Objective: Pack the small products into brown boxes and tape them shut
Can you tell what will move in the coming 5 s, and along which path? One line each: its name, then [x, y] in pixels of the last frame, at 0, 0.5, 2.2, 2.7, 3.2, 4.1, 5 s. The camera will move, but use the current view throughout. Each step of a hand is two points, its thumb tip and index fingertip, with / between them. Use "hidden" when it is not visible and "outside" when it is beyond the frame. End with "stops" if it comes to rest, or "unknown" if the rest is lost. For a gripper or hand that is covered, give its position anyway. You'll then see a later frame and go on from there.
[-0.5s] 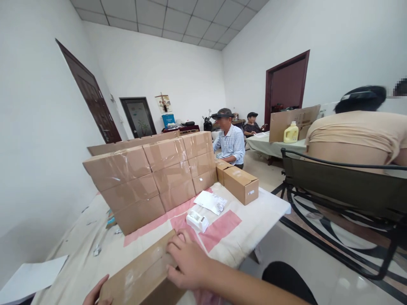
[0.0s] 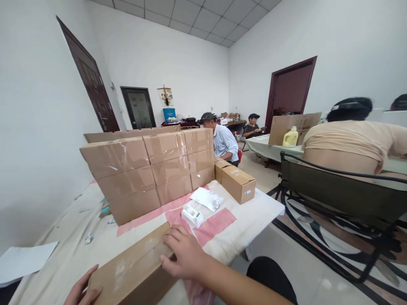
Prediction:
brown cardboard box: [135, 271] [131, 277] [138, 243] [137, 242] [132, 255] [134, 239] [134, 239]
right hand: [160, 263]/[160, 246] [164, 258]/[161, 242] [155, 254]/[159, 244] [152, 259]/[156, 243] [189, 209]/[192, 201] [197, 211]/[196, 211] [196, 208]/[196, 213]

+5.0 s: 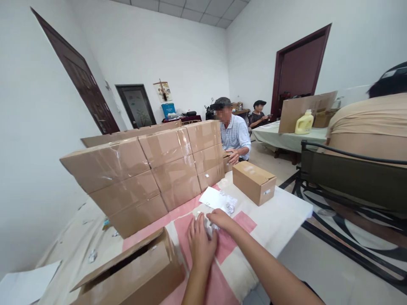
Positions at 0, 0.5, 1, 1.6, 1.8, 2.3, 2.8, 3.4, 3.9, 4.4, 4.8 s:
brown cardboard box: [132, 274] [132, 274] [132, 274] [132, 274] [132, 274] [132, 274] [132, 274] [132, 274] [132, 274] [126, 293] [127, 286]
strip of clear tape: hidden hidden hidden hidden hidden [213, 230] [215, 230] [201, 274] [172, 294] [132, 260] [136, 252]
left hand: [211, 230]/[203, 215] [210, 229]/[196, 214] [212, 230]/[195, 214] [210, 230]/[194, 215] [209, 229]/[194, 214] [210, 230]/[195, 215] [210, 230]/[195, 215] [195, 277]/[194, 263] unknown
right hand: [209, 216]/[209, 221] [205, 213]/[206, 222] [212, 220]/[213, 224] [213, 227]/[217, 228] [213, 226]/[218, 227] [213, 229]/[219, 230] [212, 226]/[220, 230] [204, 280]/[209, 286] [185, 273]/[187, 263] [167, 258]/[148, 248] [169, 260]/[149, 248]

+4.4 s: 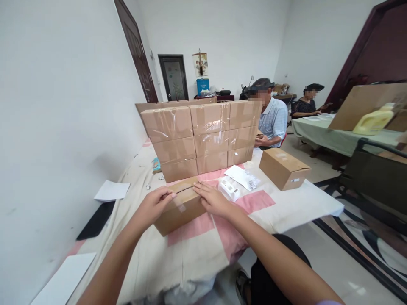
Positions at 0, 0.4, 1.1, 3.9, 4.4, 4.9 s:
left hand: [174, 194]/[173, 201] [178, 194]/[173, 194] [179, 191]/[177, 186] stops

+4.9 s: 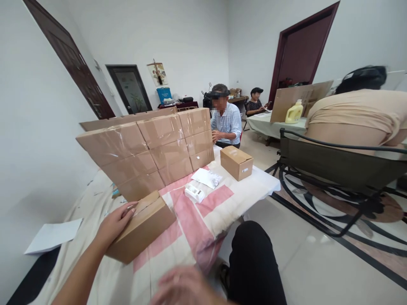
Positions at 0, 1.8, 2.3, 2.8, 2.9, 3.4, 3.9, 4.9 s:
brown cardboard box: [141, 226] [145, 223] [146, 223] [146, 220] [146, 221] [144, 231] [145, 242] [144, 245]
strip of clear tape: [144, 206] [145, 208] [145, 208] [147, 206] [146, 207] [149, 213] [149, 228] [149, 228]
small white label sticker: hidden hidden hidden hidden hidden [188, 190] [176, 223] [176, 225]
left hand: [134, 209]/[137, 204] [134, 211]/[137, 206] [133, 210]/[136, 206] [133, 209]/[136, 206] [133, 209]/[136, 206] [138, 212]/[139, 209] [137, 226]/[139, 220] [138, 225]/[140, 221]
right hand: [163, 287]/[159, 278] [197, 186]/[198, 181] [197, 187]/[198, 183] [196, 186]/[198, 183] [195, 186]/[197, 183] [189, 192]/[189, 193] [178, 227]/[173, 216] [173, 228]/[176, 225]

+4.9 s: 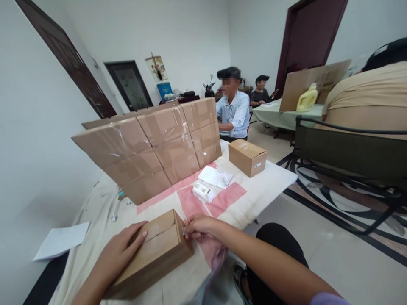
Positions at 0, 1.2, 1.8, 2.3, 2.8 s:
brown cardboard box: [153, 252] [160, 242] stops

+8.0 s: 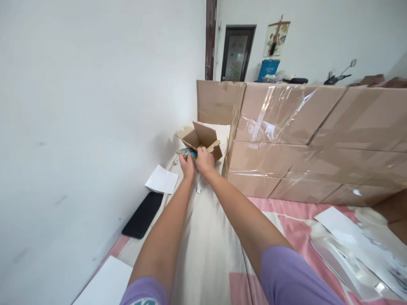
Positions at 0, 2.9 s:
open brown cardboard box: [202, 141] outside
right hand: [201, 154]/[198, 154] outside

